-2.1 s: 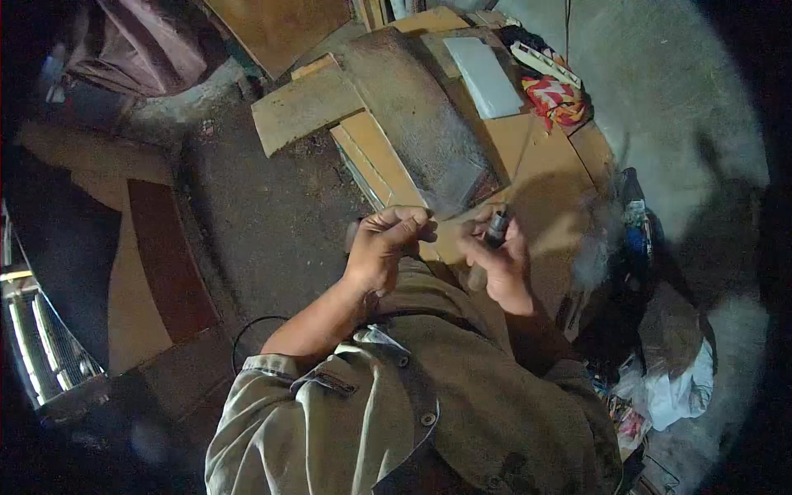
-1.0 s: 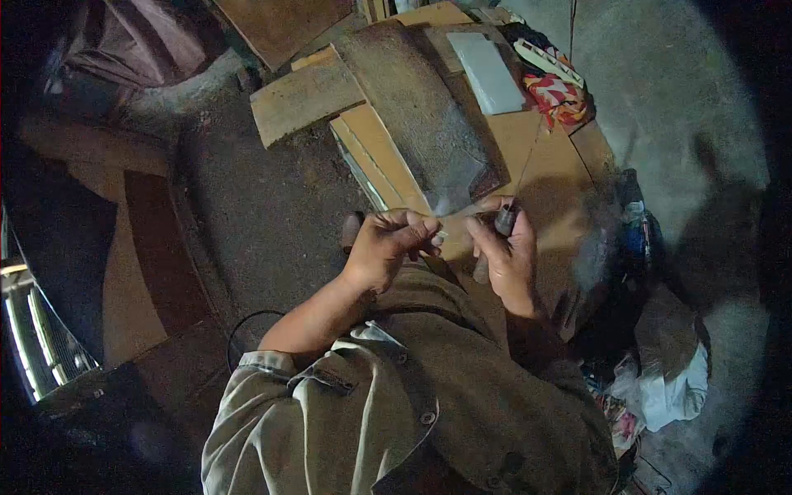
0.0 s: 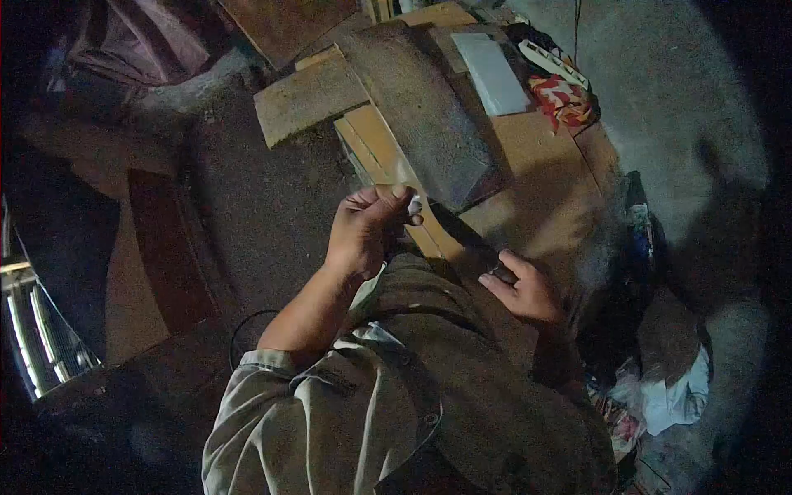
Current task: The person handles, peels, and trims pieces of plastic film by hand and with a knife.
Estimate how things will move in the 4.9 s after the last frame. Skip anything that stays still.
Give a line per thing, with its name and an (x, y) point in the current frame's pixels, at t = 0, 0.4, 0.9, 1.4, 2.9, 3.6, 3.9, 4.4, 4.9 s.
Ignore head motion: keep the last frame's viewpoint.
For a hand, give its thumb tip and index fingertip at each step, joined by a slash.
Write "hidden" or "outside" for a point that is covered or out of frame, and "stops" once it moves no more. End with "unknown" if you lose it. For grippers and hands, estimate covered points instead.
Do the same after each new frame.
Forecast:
dark-bladed knife: (476, 247) (472, 219) (511, 221) (510, 158) (522, 219) (521, 202) (556, 192) (560, 192) (528, 197)
clear plastic film piece: (410, 189) (442, 244) (452, 228) (467, 180) stops
clear plastic film piece: hidden hidden hidden hidden (497, 234) (462, 225) (468, 222) (469, 215) (474, 235)
left hand: (401, 189)/(409, 199) (438, 235)/(443, 237) (443, 229)/(444, 237) (438, 231)/(435, 221) (452, 242)/(449, 227) (427, 209)/(431, 207) (429, 216)/(435, 214) (426, 210)/(429, 199) (441, 247)/(454, 235)
right hand: (483, 278)/(495, 270) (480, 250)/(489, 236) (500, 230)/(498, 214) (482, 178)/(493, 169) (500, 249)/(504, 247) (482, 241)/(493, 228) (507, 226)/(518, 211) (507, 225)/(520, 205) (505, 222)/(502, 214)

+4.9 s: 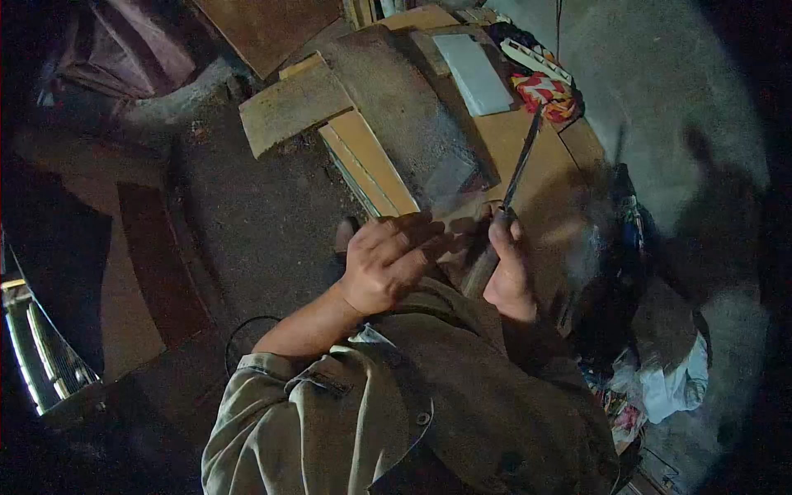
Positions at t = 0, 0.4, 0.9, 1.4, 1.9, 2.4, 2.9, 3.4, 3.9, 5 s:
dark-bladed knife: (510, 196) (528, 198) (485, 205) (548, 191) (551, 194) (537, 196) (517, 201) (484, 222) (465, 246) (462, 209)
clear plastic film piece: (458, 235) (459, 234) (436, 240) (454, 225) (451, 227) (451, 233) (450, 241) (410, 202) (389, 197) (440, 275)
left hand: (425, 249)/(437, 236) (444, 289)/(446, 253) (423, 212)/(427, 210) (407, 209)/(412, 210) (404, 217)/(409, 216) (414, 225)/(421, 222) (426, 235)/(431, 239) (399, 197)/(405, 212) (383, 190)/(392, 201) (430, 277)/(436, 273)
right hand: (488, 221)/(485, 214) (481, 233)/(497, 217) (450, 266)/(463, 229) (496, 221)/(515, 198) (494, 222)/(514, 196) (481, 227)/(502, 199) (472, 229)/(489, 204) (485, 265)/(490, 248) (477, 276)/(486, 261) (451, 266)/(458, 245)

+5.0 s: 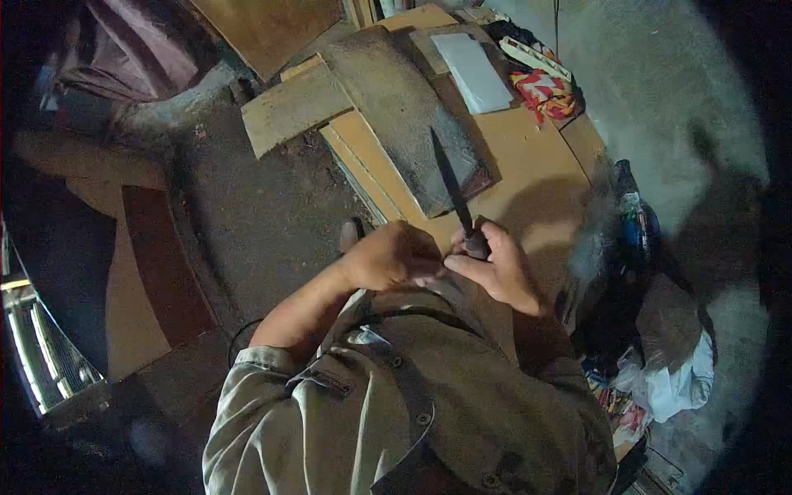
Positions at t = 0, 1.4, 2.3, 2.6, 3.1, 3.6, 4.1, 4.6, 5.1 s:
dark-bladed knife: (460, 205) (488, 243) (472, 214) (493, 197) (522, 191) (525, 189) (529, 184) (517, 179) (457, 127)
clear plastic film piece: (439, 271) (399, 216) (429, 271) (453, 265) (451, 225) (445, 219) (446, 217) (446, 214) (445, 180)
left hand: (429, 273)/(435, 270) (385, 209)/(395, 215) (423, 284)/(429, 279) (436, 290)/(446, 282) (413, 233)/(416, 230) (402, 220)/(406, 214) (399, 218)/(405, 212) (403, 224)/(407, 215) (403, 241)/(404, 231)
right hand: (450, 262)/(457, 241) (502, 281)/(513, 265) (492, 261)/(502, 234) (480, 250)/(481, 220) (481, 223)/(495, 201) (483, 220)/(496, 197) (485, 215)/(499, 189) (481, 203)/(492, 181) (459, 161)/(461, 147)

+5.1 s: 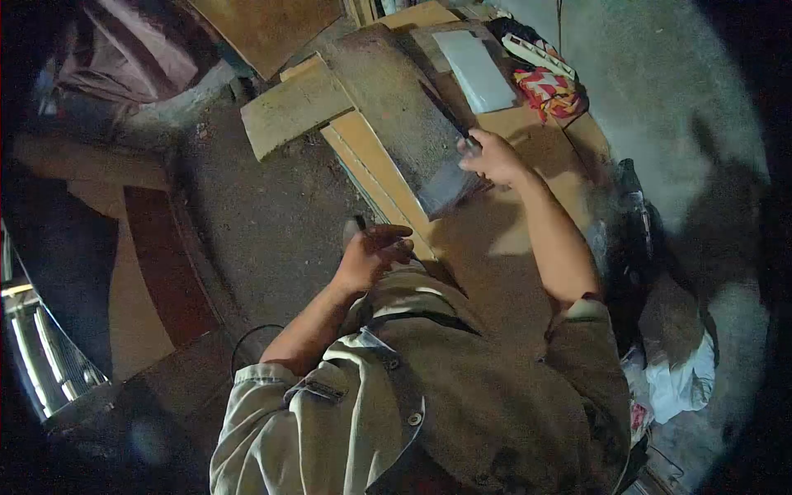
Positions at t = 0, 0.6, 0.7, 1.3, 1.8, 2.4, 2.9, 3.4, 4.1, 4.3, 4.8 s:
dark-bladed knife: (459, 127) (545, 198) (572, 224) hidden hidden hidden hidden (544, 221) (545, 226) (527, 204) (536, 198)
clear plastic film piece: hidden hidden hidden hidden hidden hidden (568, 253) (515, 220) (515, 222) (515, 222) (517, 210)
left hand: (406, 244)/(406, 234) (429, 252)/(430, 241) (440, 249)/(442, 243) (446, 253)/(447, 248) (441, 251)/(441, 245) (436, 251)/(435, 246) (435, 251)/(437, 246) (460, 249)/(464, 233) (463, 278)/(462, 272) (449, 295)/(456, 277) (435, 291)/(439, 282)
right hand: (462, 162)/(464, 147) (529, 226)/(534, 226) (552, 244)/(554, 245) (582, 271)/(596, 277) (582, 269)/(597, 271) (587, 277)/(595, 280) (575, 258)/(581, 260) (512, 240)/(517, 242) (526, 243)/(532, 246) (509, 229)/(518, 228) (518, 217)/(524, 218)

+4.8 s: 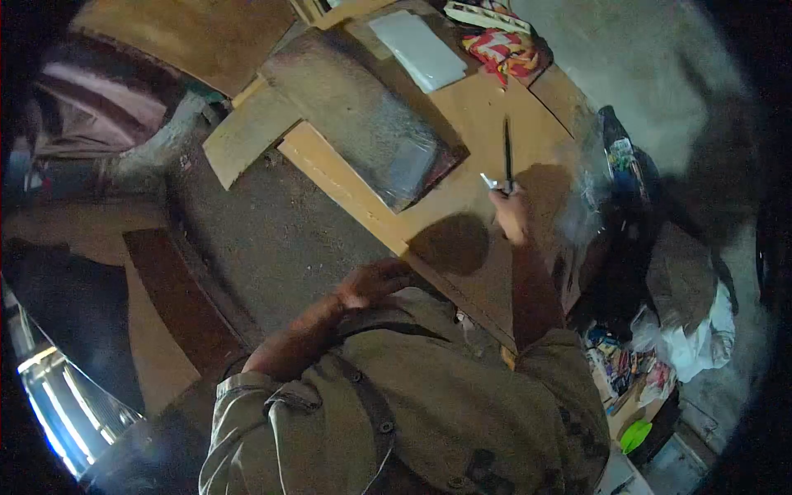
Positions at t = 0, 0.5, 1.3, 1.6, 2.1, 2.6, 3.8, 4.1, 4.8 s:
dark-bladed knife: (509, 167) (484, 202) (281, 310) (258, 315) (232, 309) (213, 314) (207, 231) (221, 230) (292, 201)
clear plastic film piece: (490, 183) (428, 248) (267, 342) (259, 347) (233, 333) (204, 322) (209, 303) (220, 293) (277, 266)
left hand: (406, 286)/(412, 275) (374, 294)/(377, 262) (257, 351)/(266, 346) (258, 361)/(257, 347) (241, 361)/(240, 345) (222, 339)/(225, 336) (181, 309)/(185, 299) (214, 303)/(217, 291) (259, 275)/(268, 268)
right hand: (492, 190)/(499, 190) (452, 221)/(451, 217) (278, 347)/(284, 335) (258, 339)/(266, 333) (240, 335)/(245, 328) (225, 355)/(230, 330) (212, 275)/(219, 268) (221, 268)/(230, 264) (282, 251)/(287, 244)

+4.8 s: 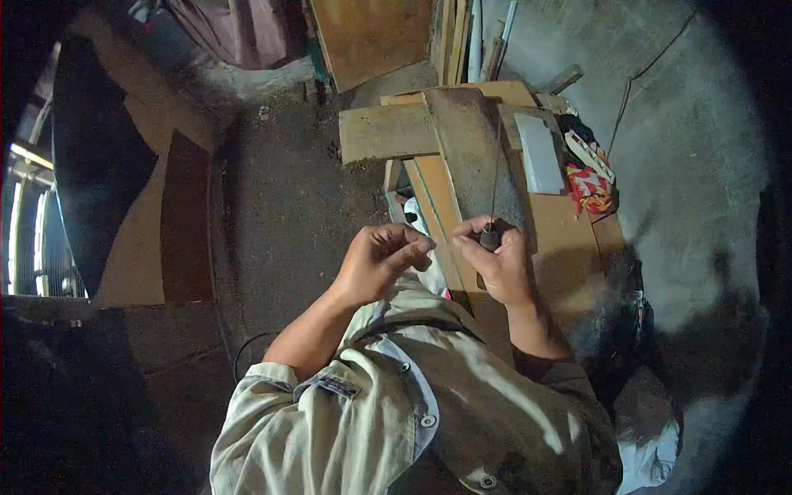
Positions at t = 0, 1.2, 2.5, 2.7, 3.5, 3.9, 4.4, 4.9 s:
dark-bladed knife: (493, 214) (498, 237) (452, 268) (450, 270) (509, 246) (515, 236) (515, 243) (478, 271)
clear plastic film piece: (443, 250) (442, 251) (441, 291) (443, 292) (454, 268) (456, 274) (427, 245) (395, 237)
left hand: (425, 248)/(427, 248) (420, 248)/(424, 257) (439, 303)/(437, 302) (436, 312)/(439, 309) (431, 264)/(432, 265) (438, 285)/(439, 281) (422, 251)/(427, 259) (386, 231)/(397, 241)
right hand: (459, 242)/(459, 239) (465, 253)/(467, 253) (477, 290)/(488, 273) (477, 289)/(484, 268) (474, 272)/(474, 268) (482, 258)/(479, 259) (491, 270)/(493, 266) (493, 298)/(505, 287)

